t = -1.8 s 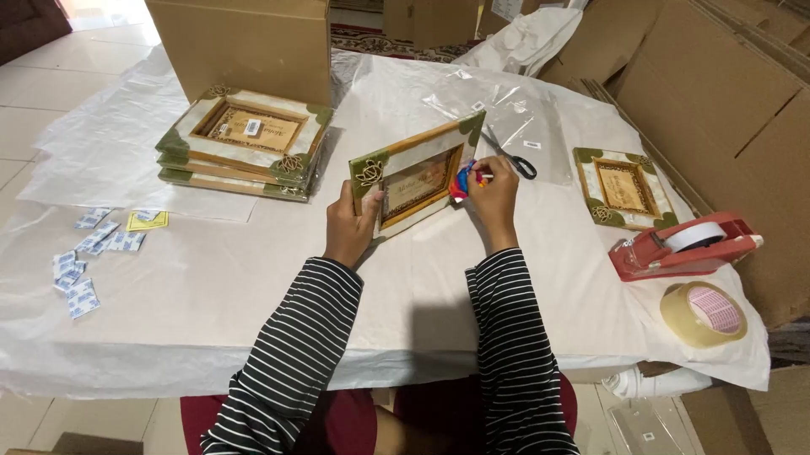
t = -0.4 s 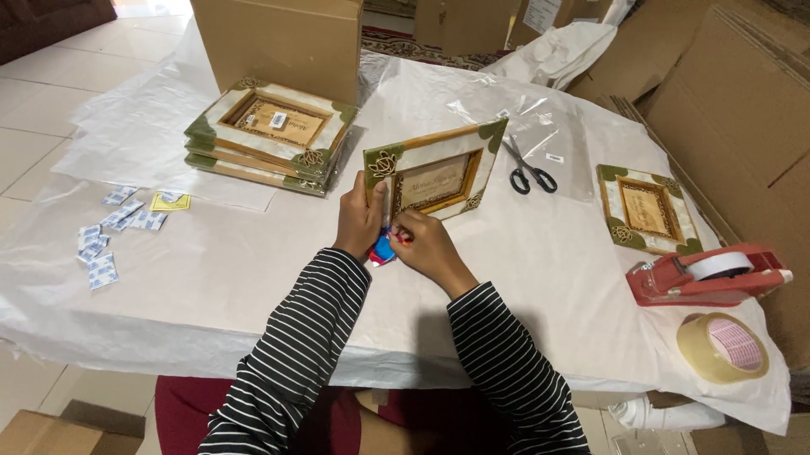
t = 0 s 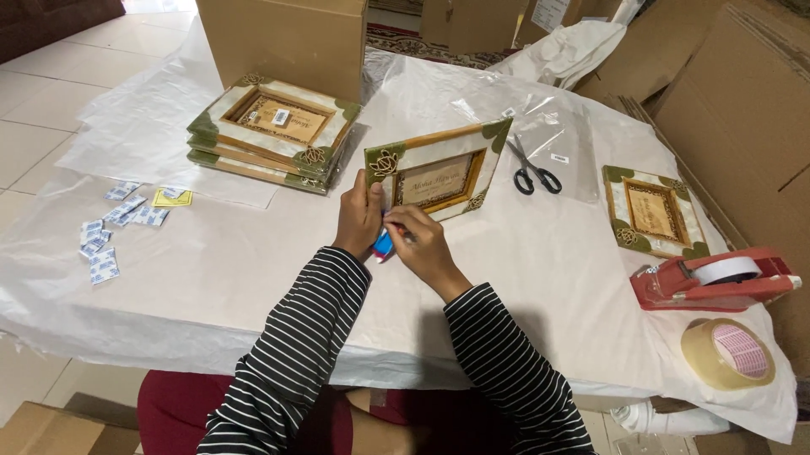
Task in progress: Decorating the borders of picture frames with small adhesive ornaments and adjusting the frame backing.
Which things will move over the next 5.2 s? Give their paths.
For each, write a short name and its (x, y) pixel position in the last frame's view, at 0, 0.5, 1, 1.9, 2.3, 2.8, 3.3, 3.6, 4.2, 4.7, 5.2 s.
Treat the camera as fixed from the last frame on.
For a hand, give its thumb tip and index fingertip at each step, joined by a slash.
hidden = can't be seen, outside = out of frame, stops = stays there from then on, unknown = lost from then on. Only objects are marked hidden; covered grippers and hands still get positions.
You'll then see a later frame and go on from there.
small multicolored cloth: (385, 243) (392, 231) (399, 206) (464, 181) (501, 175) (494, 187) (477, 204) (492, 184) (479, 177) (418, 196) (395, 215)
left hand: (374, 183)/(378, 190) (371, 184)/(377, 189) (388, 202)/(387, 194) (407, 205)/(389, 208) (409, 208)/(389, 213) (406, 199)/(385, 211) (402, 195)/(383, 208) (403, 197)/(384, 208) (405, 200)/(384, 212) (399, 202)/(382, 209) (388, 195)/(384, 197)
right hand: (387, 224)/(385, 222) (380, 231)/(379, 215) (398, 203)/(397, 202) (469, 180)/(470, 171) (507, 178)/(511, 162) (498, 188)/(502, 176) (485, 204)/(489, 197) (496, 185)/(503, 175) (485, 170)/(488, 160) (421, 190)/(422, 181) (394, 210)/(392, 202)

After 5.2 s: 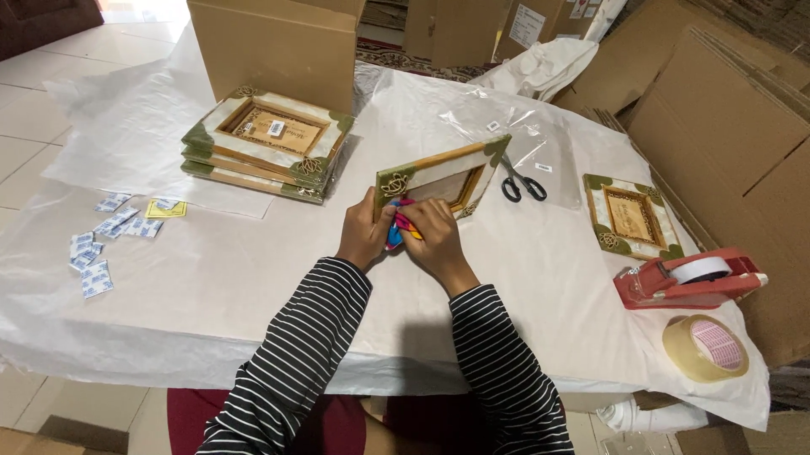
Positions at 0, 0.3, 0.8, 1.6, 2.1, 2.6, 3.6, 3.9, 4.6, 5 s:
green and white picture frame with gold trim: (442, 186) (437, 188) (436, 187) (436, 185) (442, 188) (447, 194) (453, 196) (461, 203) stops
small multicolored cloth: (400, 224) (392, 254) (400, 252) (451, 225) (483, 200) (491, 182) (495, 183) (524, 182) (463, 184) (433, 196)
left hand: (393, 205)/(388, 206) (401, 203)/(387, 201) (404, 200)/(390, 196) (407, 199)/(387, 196) (411, 200)/(392, 204) (415, 207)/(398, 210) (421, 215)/(401, 217) (426, 221)/(399, 218) (429, 225)/(403, 215) (424, 225)/(406, 212)
right hand: (398, 219)/(397, 211) (380, 248)/(387, 240) (398, 251)/(400, 240) (455, 225)/(458, 216) (487, 197)/(493, 189) (496, 176)/(501, 168) (493, 180)/(495, 174) (524, 184)/(534, 174) (466, 205)/(465, 186) (435, 216)/(429, 201)

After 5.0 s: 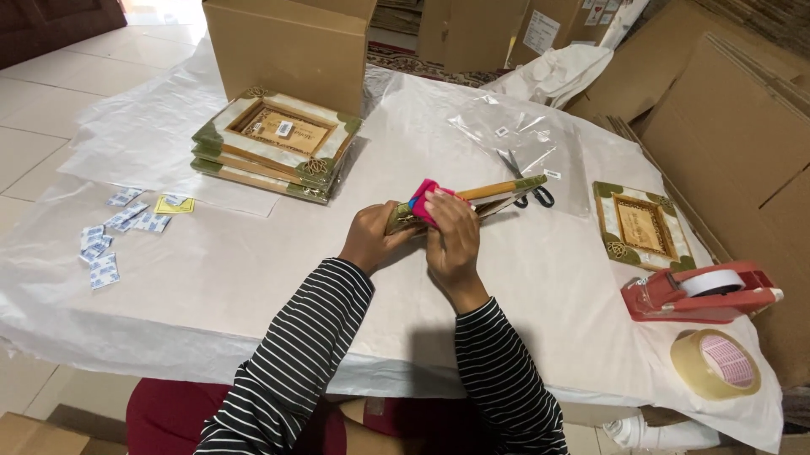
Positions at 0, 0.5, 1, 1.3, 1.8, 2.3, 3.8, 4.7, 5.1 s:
green and white picture frame with gold trim: (463, 206) (462, 208) (457, 206) (459, 209) (460, 207) (454, 201) (441, 201) (422, 200) (422, 199)
small multicolored cloth: (428, 200) (434, 198) (497, 176) (529, 174) (529, 194) (501, 207) (498, 207) (486, 213) (497, 204)
left hand: (421, 230)/(404, 215) (416, 227)/(402, 214) (414, 226)/(397, 216) (417, 228)/(400, 217) (421, 226)/(398, 224) (419, 213)/(390, 221) (409, 204)/(384, 210) (385, 197)/(370, 195) (386, 195)/(370, 196)
right hand: (430, 220)/(424, 205) (441, 210)/(433, 199) (509, 193)/(494, 177) (535, 187)/(527, 171) (531, 194)/(539, 176) (504, 205)/(500, 193) (504, 200)/(504, 186) (489, 205)/(482, 194) (501, 204)/(495, 190)

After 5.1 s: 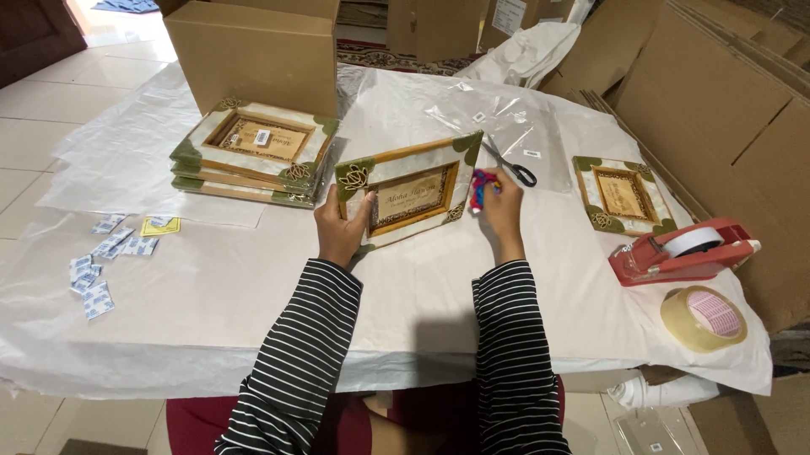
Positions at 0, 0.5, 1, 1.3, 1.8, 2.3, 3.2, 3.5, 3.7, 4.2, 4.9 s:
small multicolored cloth: (481, 188) (478, 192) (503, 175) (491, 182) (471, 213) (481, 191) (479, 186) (477, 190) (475, 193) (477, 196) (489, 196)
right hand: (485, 188)/(477, 175) (475, 189)/(469, 180) (499, 174)/(520, 161) (489, 182)/(491, 160) (470, 206)/(463, 197) (480, 193)/(479, 174) (475, 182)/(477, 164) (472, 187)/(469, 173) (471, 189)/(466, 180) (472, 194)/(466, 188) (491, 192)/(485, 180)

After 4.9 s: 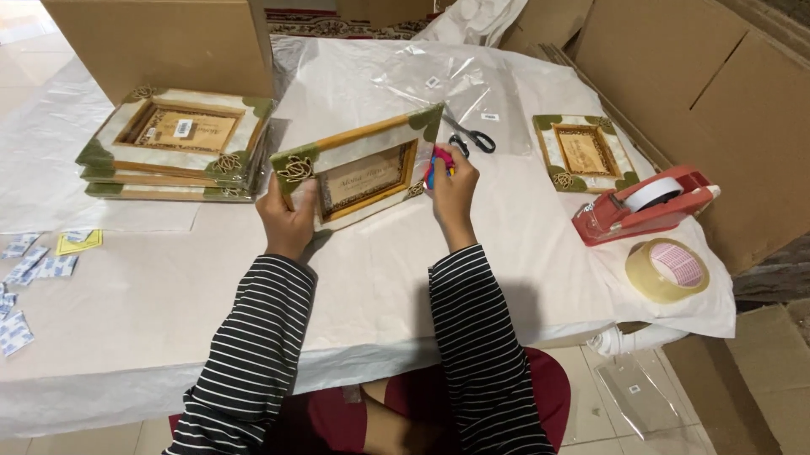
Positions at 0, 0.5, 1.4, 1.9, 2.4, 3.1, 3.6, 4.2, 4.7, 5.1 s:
small multicolored cloth: (438, 166) (443, 157) (426, 172) (424, 181) (427, 171) (435, 159) (430, 173) (392, 191) (348, 217) (337, 221)
right hand: (439, 162)/(433, 149) (446, 150)/(445, 131) (426, 173)/(422, 172) (427, 176)/(423, 175) (425, 176)/(423, 176) (425, 167)/(427, 144) (423, 174)/(429, 163) (387, 193)/(386, 185) (350, 219)/(336, 209) (340, 222)/(329, 219)

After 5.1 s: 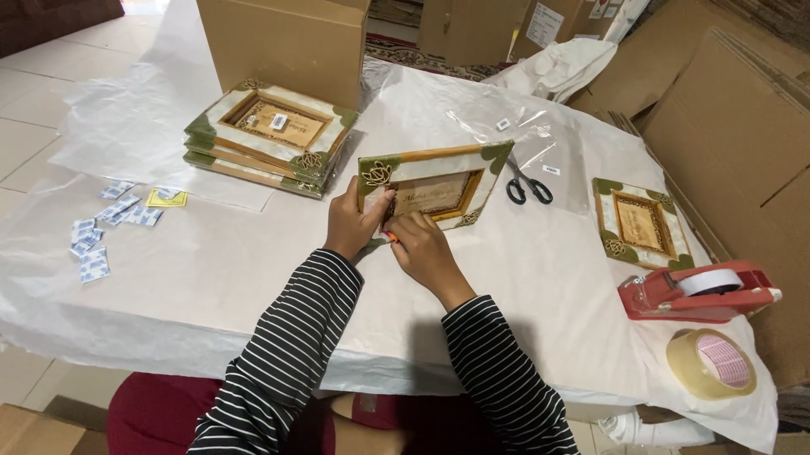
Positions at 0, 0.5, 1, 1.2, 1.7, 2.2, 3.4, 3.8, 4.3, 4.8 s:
small multicolored cloth: (391, 235) (447, 221) (436, 221) (414, 227) (402, 219) (406, 204) (414, 205) (428, 201) (483, 188) (471, 196)
right hand: (394, 236)/(385, 231) (447, 223)/(443, 217) (431, 222)/(427, 214) (407, 230)/(403, 220) (395, 222)/(395, 205) (401, 194)/(415, 180) (401, 191)/(414, 187) (419, 200)/(424, 189) (478, 183)/(486, 181) (463, 197)/(474, 193)

